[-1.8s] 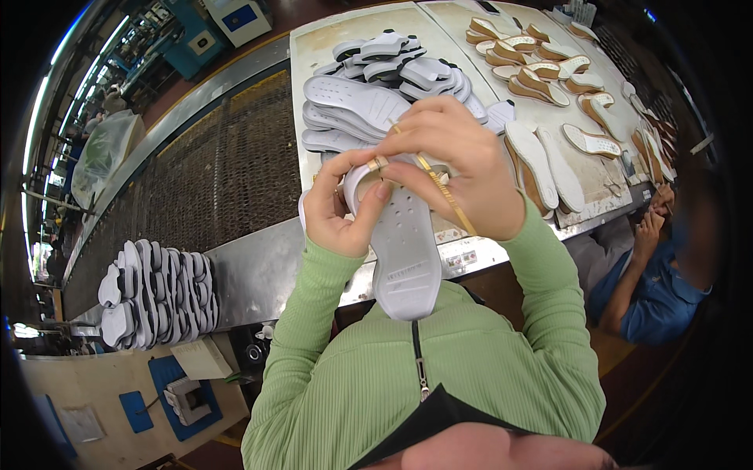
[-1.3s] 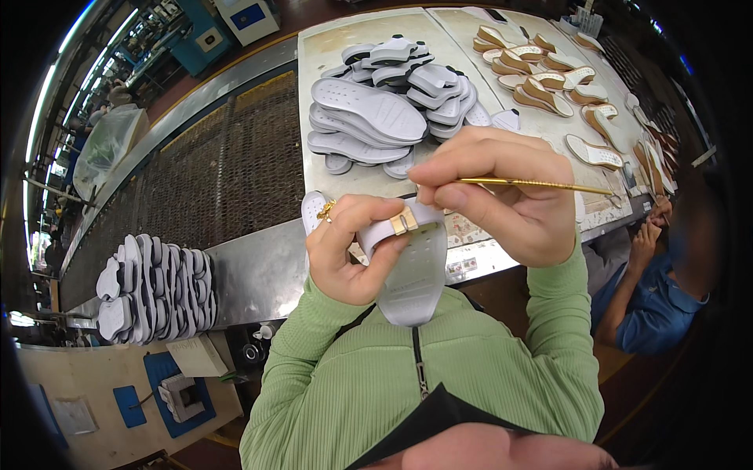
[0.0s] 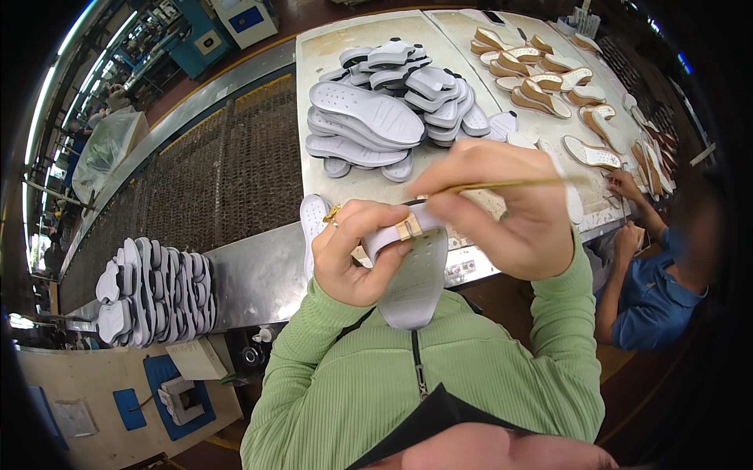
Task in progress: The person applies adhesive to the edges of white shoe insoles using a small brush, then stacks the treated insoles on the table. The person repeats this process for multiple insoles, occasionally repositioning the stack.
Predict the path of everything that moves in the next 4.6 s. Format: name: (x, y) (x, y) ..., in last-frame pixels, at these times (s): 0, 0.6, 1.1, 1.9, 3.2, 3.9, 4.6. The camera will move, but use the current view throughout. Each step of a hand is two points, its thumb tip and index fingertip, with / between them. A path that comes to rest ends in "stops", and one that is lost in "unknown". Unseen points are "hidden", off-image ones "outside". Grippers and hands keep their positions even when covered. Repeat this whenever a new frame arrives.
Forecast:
thin gold brush: (506, 184) (513, 251) (546, 252) (505, 222) (478, 173) (409, 161) (426, 177)
small beige heel template: (407, 227) (438, 281) (465, 273) (437, 249) (408, 184) (378, 171) (372, 165)
white shoe sole: (411, 268) (389, 241) (353, 103) (321, 181) stops
white shoe sole: (313, 223) (313, 223) (313, 223) (321, 244) (402, 238) (406, 246) (407, 243)
left hand: (399, 242)/(394, 206) (366, 198)/(347, 168) (295, 106)/(281, 109) (326, 230)/(295, 223) (370, 170)/(370, 144) (375, 182)/(365, 149) (368, 182)/(359, 152)
right hand: (432, 208)/(424, 189) (460, 275)/(464, 257) (495, 264)/(501, 248) (464, 237)/(462, 219) (440, 175)/(428, 151) (380, 161)/(375, 147) (393, 172)/(390, 153)

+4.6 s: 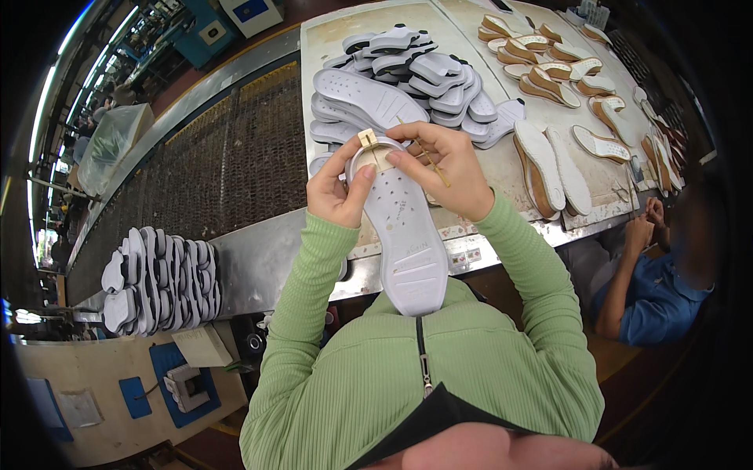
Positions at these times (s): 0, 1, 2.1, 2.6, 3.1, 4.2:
thin gold brush: (428, 162) (529, 165) (506, 205) (496, 229) (502, 222) (483, 191)
small beige heel template: (373, 150) (393, 198) (402, 209) (423, 227) (439, 222) (430, 184)
white shoe sole: (405, 229) (409, 251) (409, 254) (365, 224) (355, 165) (317, 165)
white shoe sole: (307, 205) (307, 205) (307, 205) (307, 205) (307, 205) (278, 236)
left hand: (369, 168)/(359, 137) (391, 217)/(378, 178) (397, 228)/(384, 184) (340, 179)/(323, 157) (319, 161)/(302, 157) (242, 212)/(225, 193)
right hand: (394, 157)/(391, 137) (439, 157)/(411, 125) (414, 205)/(410, 176) (448, 237)/(447, 210) (462, 220)/(461, 195) (448, 187)/(444, 160)

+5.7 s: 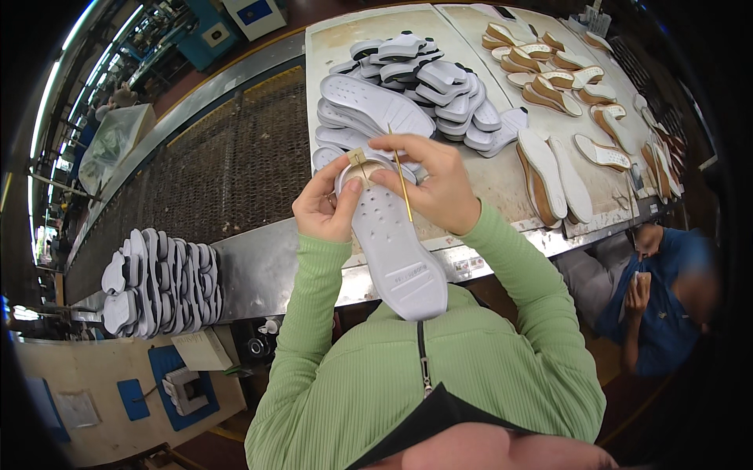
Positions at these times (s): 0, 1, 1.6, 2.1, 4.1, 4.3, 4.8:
thin gold brush: (400, 174) (396, 181) (505, 194) (435, 143) hidden hidden hidden
small beige heel template: (360, 166) (365, 177) (398, 224) (395, 231) (451, 177) hidden hidden
white shoe sole: (392, 239) (398, 247) (403, 270) (402, 275) (352, 267) (353, 267) (335, 250)
left hand: (358, 182)/(348, 155) (375, 189)/(356, 154) (391, 238)/(388, 205) (390, 242)/(389, 209) (286, 242)/(287, 227) (291, 240)/(292, 226) (291, 246)/(287, 235)
right hand: (380, 171)/(376, 143) (386, 173)/(376, 160) (424, 208)/(409, 189) (394, 221)/(413, 206) (463, 180)/(453, 174) (500, 150)/(497, 134) (523, 409)/(495, 430)

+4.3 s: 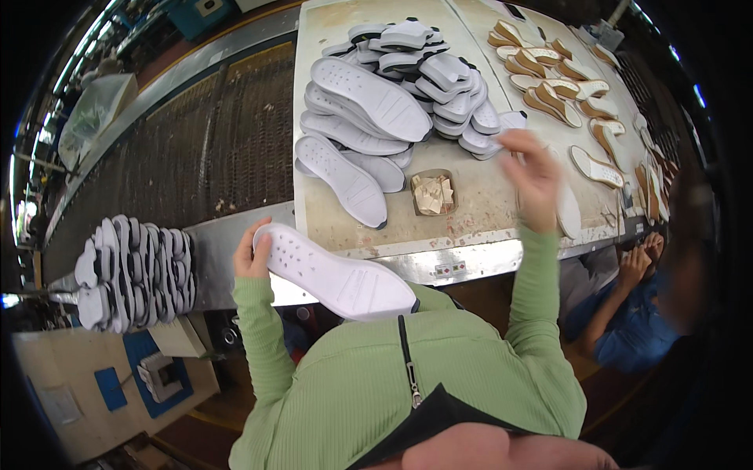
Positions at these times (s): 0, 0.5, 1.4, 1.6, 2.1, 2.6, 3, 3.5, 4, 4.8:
white shoe sole: (341, 180) (341, 180) (339, 183) (345, 177) (339, 249) (290, 253) (240, 257) (239, 260) (233, 266) (233, 266)
white shoe sole: (334, 276) (322, 244) (337, 246) (340, 246) (337, 260) (313, 250) (252, 242) (252, 248) (245, 247) (245, 247)
white shoe sole: (371, 99) (371, 99) (371, 99) (371, 99) (371, 99) (371, 99) (371, 99) (354, 94) (361, 107) (227, 245)
white shoe sole: (353, 116) (353, 116) (353, 116) (353, 116) (353, 116) (353, 116) (353, 116) (353, 116) (348, 104) (333, 247)
left hand: (267, 238)/(269, 221) (267, 239)/(263, 227) (342, 286)/(335, 278) (351, 287)/(345, 277) (333, 282)/(346, 276) (298, 299)/(292, 287) (242, 291)/(244, 283) (234, 287)/(221, 285) (347, 185)/(337, 168) (273, 209)/(309, 193)
right hand: (503, 165)/(503, 149) (502, 453)/outside (331, 183)/(323, 141) (336, 187)/(328, 142) (318, 250)/(322, 204) (340, 244)/(344, 215) (396, 225)/(396, 213) (371, 108)/(373, 71) (349, 112)/(365, 61) (298, 213)/(253, 200)

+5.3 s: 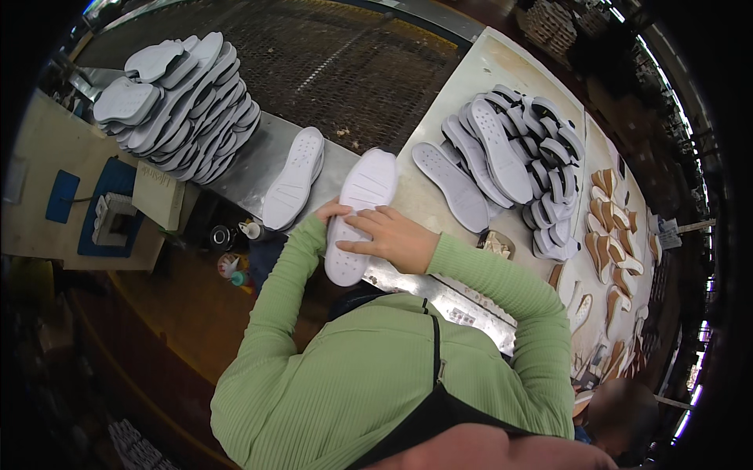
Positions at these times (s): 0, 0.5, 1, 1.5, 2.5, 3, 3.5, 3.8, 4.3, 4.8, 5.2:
white shoe sole: (451, 186) (451, 186) (451, 186) (451, 186) (451, 186) (451, 186) (451, 186) (451, 186) (451, 187) (420, 223) (394, 218)
white shoe sole: (359, 215) (345, 208) (345, 202) (358, 174) stops
white shoe sole: (346, 202) (349, 172) (348, 222) (356, 213) hidden hidden hidden hidden hidden hidden hidden
white shoe sole: (500, 149) (500, 149) (496, 143) (488, 136) (403, 194) (338, 195) (317, 191) stops
white shoe sole: hidden hidden hidden hidden (478, 158) (478, 158) (475, 149) (469, 153) (486, 155) (453, 188) (405, 220)
left hand: (347, 204)/(359, 197) (336, 200)/(334, 192) (344, 196)/(338, 173) (453, 210)/(455, 190) (373, 164)/(403, 170) (338, 193)/(338, 189) (328, 199)/(300, 193) (411, 217)/(393, 190) (448, 181)/(437, 179) (413, 158)/(434, 180) (419, 219)/(417, 202)
right hand: (381, 250)/(344, 242) (423, 251)/(406, 222) (489, 162)/(508, 139) (481, 157)/(502, 133) (405, 216)/(384, 215) (436, 200)/(414, 178) (458, 184)/(454, 162) (460, 166)/(483, 144) (471, 167)/(496, 148) (455, 211)/(435, 204) (441, 205)/(420, 186)

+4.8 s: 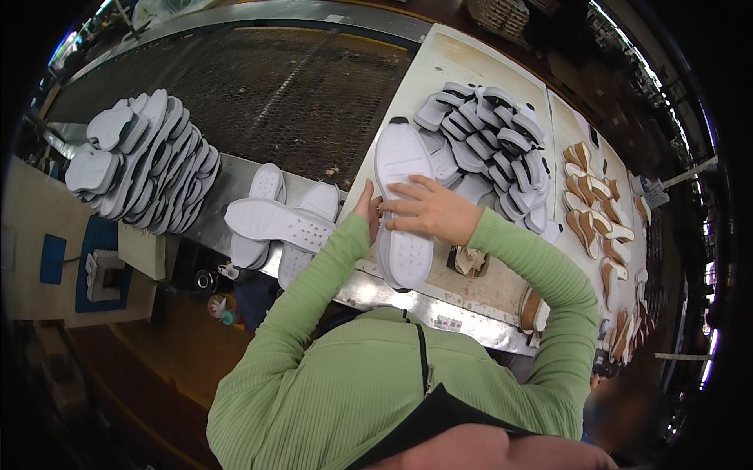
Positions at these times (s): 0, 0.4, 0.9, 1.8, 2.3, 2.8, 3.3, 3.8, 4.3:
white shoe sole: (384, 241) (350, 244) (266, 239) hidden hidden hidden hidden hidden hidden
white shoe sole: (405, 203) (359, 246) (292, 262) (264, 260) (264, 262) (263, 245) stops
white shoe sole: hidden hidden hidden hidden (500, 97) (500, 97) (499, 96) (484, 63) (354, 154)
white shoe sole: hidden hidden hidden hidden (532, 120) (530, 123) (528, 122) (561, 102) (355, 126)
left hand: (366, 178)/(394, 193) (379, 239)/(379, 220) (273, 253)/(263, 215) (269, 266)/(241, 272) (242, 266)/(204, 274) (385, 191)/(367, 150) (492, 85)/(481, 98) (428, 61)/(426, 49) (285, 101)/(300, 113)
right hand: (414, 225)/(392, 222) (399, 221)/(373, 207) (334, 256)/(321, 236) (307, 233)/(303, 211) (412, 167)/(424, 140) (513, 140)/(530, 116) (528, 126)/(528, 139) (560, 133)/(562, 125) (412, 123)/(400, 119)

